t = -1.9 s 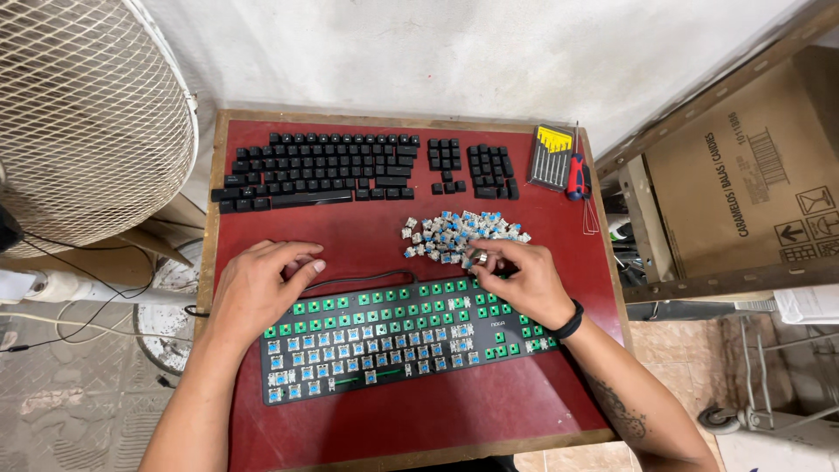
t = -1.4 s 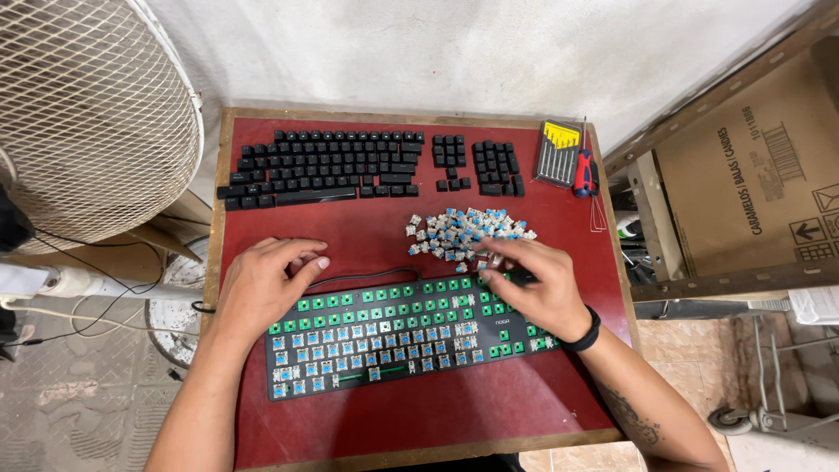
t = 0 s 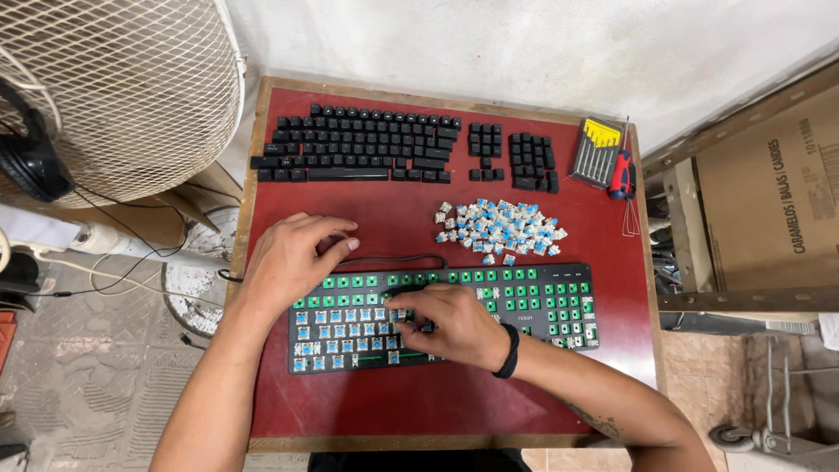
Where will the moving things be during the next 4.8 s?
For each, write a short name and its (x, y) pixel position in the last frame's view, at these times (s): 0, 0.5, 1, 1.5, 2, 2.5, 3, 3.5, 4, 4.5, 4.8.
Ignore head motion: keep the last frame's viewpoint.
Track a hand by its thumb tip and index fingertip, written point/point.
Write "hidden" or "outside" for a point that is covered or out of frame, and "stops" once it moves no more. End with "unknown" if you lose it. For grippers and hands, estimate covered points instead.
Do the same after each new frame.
small metal switch puller: (408, 315) (499, 261) (516, 246) (397, 309) (377, 325) (398, 305) (376, 321) (411, 301) (501, 259) (489, 266) (399, 306)
blue and white keyboard switch: (395, 315) (486, 260) (489, 260) (489, 260) (489, 260) (489, 260) (489, 260) (489, 260) hidden hidden hidden
blue and white keyboard switch: (379, 313) (379, 313) (379, 313) (379, 313) (364, 315) (377, 315) (363, 316) (401, 302) (490, 256) hidden hidden
right hand: (403, 321)/(389, 302) (491, 269)/(487, 242) (507, 254)/(509, 226) (392, 317)/(379, 294) (379, 328)/(363, 318) (394, 315)/(380, 291) (377, 324)/(364, 312) (409, 307)/(395, 286) (496, 265)/(490, 240) (482, 276)/(477, 245) (395, 315)/(378, 290)

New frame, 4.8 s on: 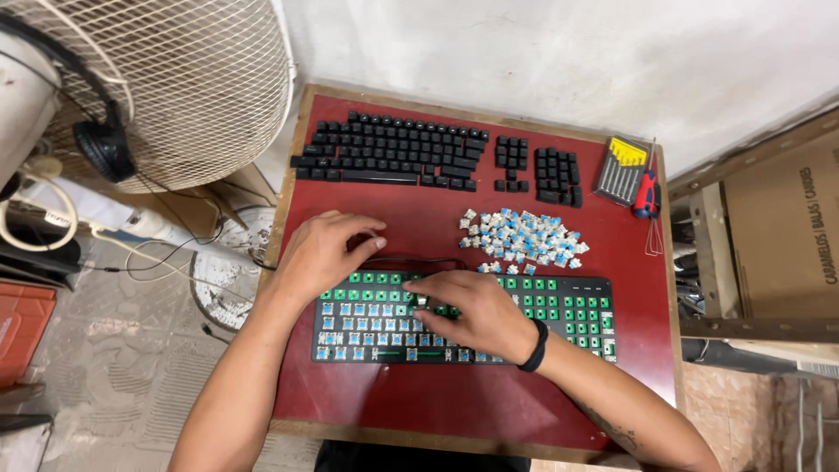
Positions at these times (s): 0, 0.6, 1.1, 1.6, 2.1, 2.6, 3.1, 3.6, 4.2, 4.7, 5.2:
small metal switch puller: (422, 302) (406, 306) (394, 309) (451, 289) (539, 261) (538, 270) (389, 310) (384, 308) (380, 305) (452, 269) (565, 256)
blue and white keyboard switch: (387, 309) (376, 309) (391, 306) (442, 288) (521, 260) hidden hidden hidden hidden hidden hidden
blue and white keyboard switch: (374, 309) (374, 309) (374, 309) (374, 309) (374, 309) (374, 309) (374, 309) (364, 306) (379, 302) (445, 268) (547, 258)
right hand: (417, 310)/(402, 284) (381, 323)/(371, 308) (390, 314)/(377, 294) (445, 295)/(435, 273) (532, 269)/(531, 244) (525, 278)/(525, 250) (385, 318)/(368, 295) (367, 323)/(352, 307) (376, 311)/(361, 292) (446, 281)/(437, 256) (556, 265)/(560, 241)

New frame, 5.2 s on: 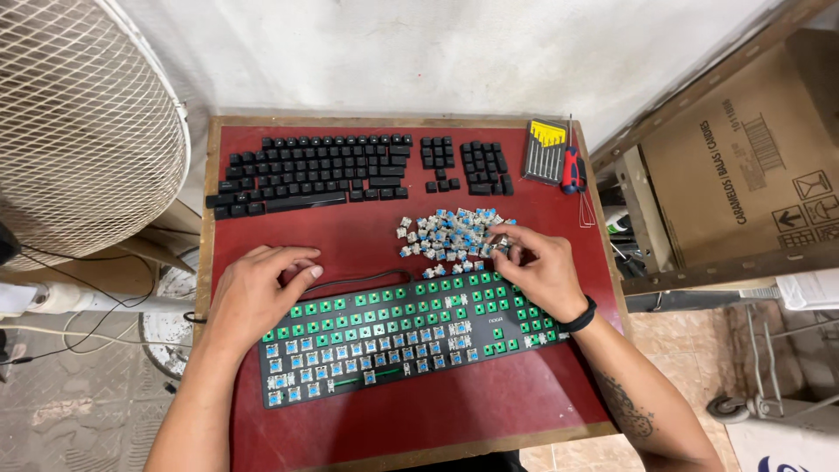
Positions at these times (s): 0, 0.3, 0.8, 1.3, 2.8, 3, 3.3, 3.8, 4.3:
small metal switch puller: (501, 244) (513, 237) (435, 285) (457, 266) (305, 343) (305, 343) (303, 344) (372, 315) (523, 241)
blue and white keyboard switch: (305, 345) (305, 345) (305, 345) (305, 345) (305, 345) (298, 340) (310, 337) (373, 312) (509, 242)
right hand: (494, 254)/(493, 230) (508, 247)/(505, 220) (438, 292)/(422, 271) (462, 279)/(448, 254) (303, 350)/(282, 334) (298, 355)/(281, 340) (302, 349)/(281, 335) (370, 320)/(355, 304) (516, 252)/(513, 227)

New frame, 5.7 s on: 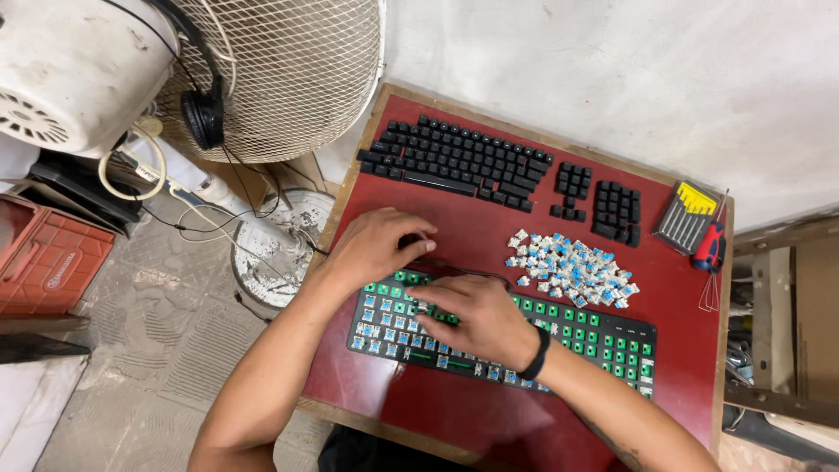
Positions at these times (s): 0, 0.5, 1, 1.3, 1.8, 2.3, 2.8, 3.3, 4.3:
small metal switch puller: (423, 307) (410, 303) (397, 299) (459, 303) (641, 295) (648, 291) (636, 298) (434, 304) (375, 302)
blue and white keyboard switch: (387, 304) (389, 301) (392, 297) (451, 300) (628, 290) (634, 287) hidden hidden hidden
right hand: (418, 313)/(406, 291) (383, 311)/(374, 295) (392, 305)/(380, 286) (454, 304)/(445, 283) (626, 302)/(636, 278) (637, 296)/(646, 276) (618, 304)/(632, 273) (430, 312)/(417, 288) (370, 307)/(359, 289)

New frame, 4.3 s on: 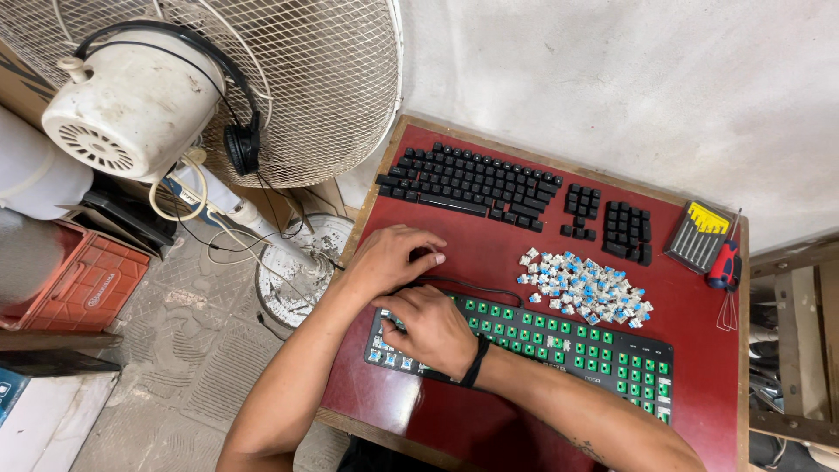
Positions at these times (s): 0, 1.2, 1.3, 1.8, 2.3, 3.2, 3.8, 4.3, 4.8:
small metal switch puller: (389, 315) (674, 323) (675, 316) (661, 299) (676, 280) (637, 276) (667, 320) (680, 335) (495, 343)
blue and white keyboard switch: (384, 312) (656, 320) (657, 314) (644, 291) hidden hidden hidden hidden hidden
right hand: (384, 319)/(374, 302) (661, 330)/(672, 304) (664, 325)/(676, 301) (645, 303)/(659, 282) (675, 289)/(680, 262) (641, 286)/(634, 254) (673, 328)/(668, 298) (683, 347)/(686, 316) (488, 353)/(481, 323)

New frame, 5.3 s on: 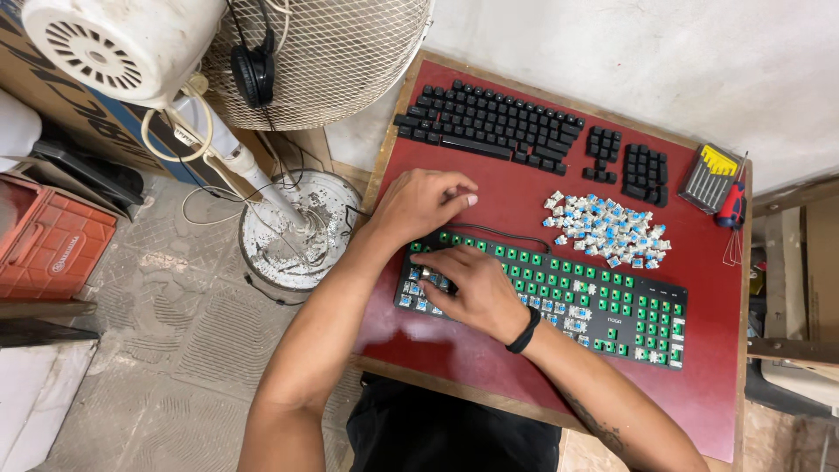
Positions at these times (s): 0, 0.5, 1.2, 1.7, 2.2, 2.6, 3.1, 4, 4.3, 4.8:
small metal switch puller: (426, 273) (419, 269) (652, 257) (691, 268) (721, 261) (574, 273) (444, 278) (453, 269) (455, 266) (441, 283)
blue and white keyboard switch: (414, 274) (414, 270) (637, 254) (672, 268) (682, 277) hidden hidden hidden hidden hidden
right hand: (421, 281)/(413, 260) (413, 278)/(407, 257) (634, 266)/(647, 239) (681, 277)/(687, 254) (707, 270)/(727, 244) (562, 283)/(564, 252) (438, 290)/(430, 268) (445, 277)/(441, 254) (455, 277)/(445, 251) (435, 286)/(424, 271)

